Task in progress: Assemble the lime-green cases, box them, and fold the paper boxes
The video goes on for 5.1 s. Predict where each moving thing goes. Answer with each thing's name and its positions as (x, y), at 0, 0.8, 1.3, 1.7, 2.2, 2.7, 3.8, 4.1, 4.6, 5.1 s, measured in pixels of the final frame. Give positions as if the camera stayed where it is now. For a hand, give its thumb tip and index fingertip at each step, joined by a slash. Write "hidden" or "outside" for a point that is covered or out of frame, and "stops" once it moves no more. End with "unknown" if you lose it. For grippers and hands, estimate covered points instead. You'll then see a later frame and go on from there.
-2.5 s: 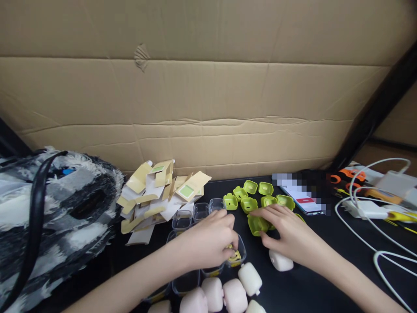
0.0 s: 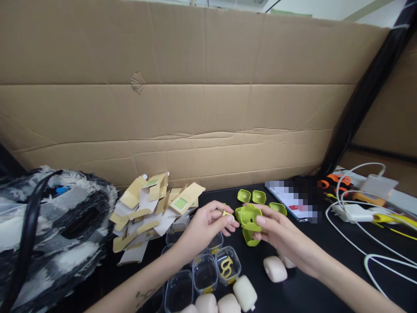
lime-green case shell: (251, 217) (249, 223) (249, 232) (247, 243) (247, 250) (250, 244) (250, 249) (249, 251) (239, 232) (237, 238)
small yellow loop strap: (226, 214) (233, 223) (237, 233) (240, 243) (240, 248) (245, 244) (249, 244) hidden hidden hidden
left hand: (237, 218)/(230, 214) (238, 229)/(239, 219) (239, 237)/(242, 236) (242, 248)/(245, 246) (243, 246)/(243, 254) (246, 245)/(251, 247) (262, 252)/(265, 254) (261, 251)/(263, 251) (251, 242)/(252, 237) (246, 253)/(249, 244)
right hand: (252, 218)/(244, 211) (245, 236)/(244, 212) (246, 248)/(241, 221) (246, 259)/(238, 233) (245, 263)/(235, 238) (244, 258)/(240, 230) (249, 261)/(244, 232) (247, 264)/(243, 234) (255, 240)/(247, 237) (249, 248)/(241, 243)

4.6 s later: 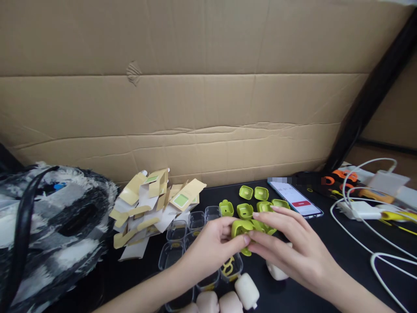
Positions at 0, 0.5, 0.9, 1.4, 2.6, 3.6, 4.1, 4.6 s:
lime-green case shell: (242, 230) (240, 236) (240, 236) (237, 232) (251, 241) (245, 254) stops
small yellow loop strap: (227, 260) (227, 260) (227, 260) (227, 260) hidden hidden (237, 243) (234, 227)
left hand: (253, 240)/(255, 235) (249, 251)/(252, 242) (246, 248)/(250, 243) (249, 225)/(249, 226) (232, 260)/(231, 263) (231, 256)/(229, 266) (235, 250)/(235, 246) (240, 237)/(237, 231)
right hand: (258, 238)/(250, 236) (252, 247)/(243, 241) (253, 247)/(239, 241) (264, 231)/(251, 216) (262, 250)/(242, 229) (261, 225)/(249, 220) outside/(308, 308) (296, 283)/(267, 271)

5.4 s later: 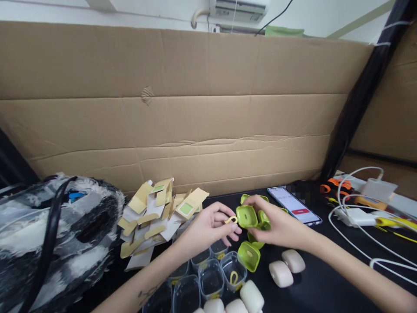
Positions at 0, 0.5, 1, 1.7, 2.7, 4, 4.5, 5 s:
lime-green case shell: (247, 217) (261, 240) (257, 247) (255, 257) (255, 261) (257, 259) (260, 252) (257, 261)
small yellow loop strap: (231, 220) (241, 228) (246, 244) (246, 254) hidden (253, 252) hidden hidden
left hand: (242, 227)/(233, 218) (242, 234)/(244, 229) (247, 249)/(250, 246) (248, 258)/(252, 260) (247, 260)/(254, 273) (261, 265)/(263, 256) (266, 250)/(266, 252) (266, 255)/(255, 253)
right hand: (252, 227)/(242, 209) (264, 253)/(258, 232) (259, 258)/(253, 235) (257, 272)/(251, 245) (252, 275)/(249, 248) (254, 271)/(253, 240) (261, 266)/(260, 237) (259, 277)/(257, 243)

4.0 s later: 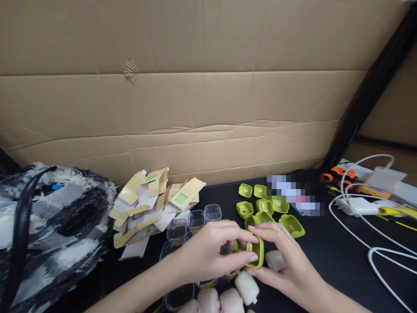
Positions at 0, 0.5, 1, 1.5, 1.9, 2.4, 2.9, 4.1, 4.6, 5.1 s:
lime-green case shell: (253, 252) (256, 246) (253, 255) (253, 257) (252, 259) (250, 256) (251, 259) (227, 201) stops
left hand: (257, 260)/(260, 250) (263, 246)/(263, 247) (263, 251)/(251, 247) (265, 249)/(250, 246) (265, 250)/(249, 248) (260, 252)/(246, 246) (267, 258)/(253, 249) (234, 269)/(229, 263) (242, 248)/(237, 236) (241, 213)/(234, 212)
right hand: (249, 264)/(249, 233) (257, 260)/(257, 231) (254, 272)/(254, 237) (253, 270)/(250, 239) (251, 274)/(252, 242) (251, 271)/(251, 243) (257, 266)/(253, 243) (226, 199)/(223, 189) (271, 201)/(267, 201) (238, 201)/(236, 194)

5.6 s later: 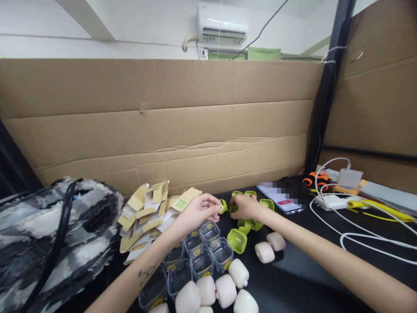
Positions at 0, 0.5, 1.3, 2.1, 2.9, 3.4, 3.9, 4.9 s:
lime-green case shell: (235, 210) (246, 199) (251, 220) (253, 227) (248, 233) (248, 242) (244, 251) (251, 242)
small yellow loop strap: (220, 207) (223, 211) (232, 215) (239, 219) (240, 229) (238, 239) (237, 246) (244, 236)
left hand: (225, 209)/(221, 207) (228, 217)/(227, 210) (235, 219)/(236, 217) (240, 223)/(242, 220) (237, 231)/(238, 240) (238, 239)/(242, 246) (233, 245)/(236, 261) (241, 239)/(246, 238)
right hand: (228, 205)/(227, 200) (244, 200)/(242, 191) (246, 232)/(243, 209) (246, 238)/(243, 213) (244, 250)/(239, 217) (243, 259)/(236, 223) (240, 270)/(234, 235) (246, 258)/(242, 225)

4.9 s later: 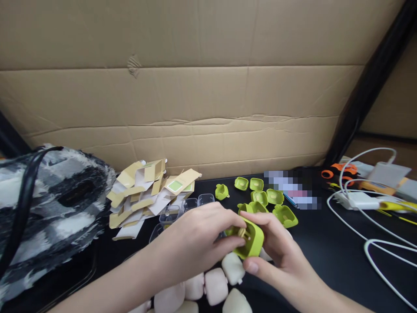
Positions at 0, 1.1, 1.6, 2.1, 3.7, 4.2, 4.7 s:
lime-green case shell: (250, 239) (254, 223) (256, 227) (258, 220) (230, 199) (239, 209) (239, 209)
small yellow loop strap: (243, 233) hidden hidden hidden (236, 214) (242, 218) (242, 218)
left hand: (239, 237)/(245, 237) (243, 228)/(255, 250) (235, 261)/(255, 251) (255, 255)/(256, 233) (237, 204)/(237, 191) (219, 204)/(220, 186) (196, 246)/(213, 226)
right hand: (242, 260)/(242, 219) (245, 241)/(250, 210) (250, 249)/(255, 212) (255, 237)/(255, 201) unknown

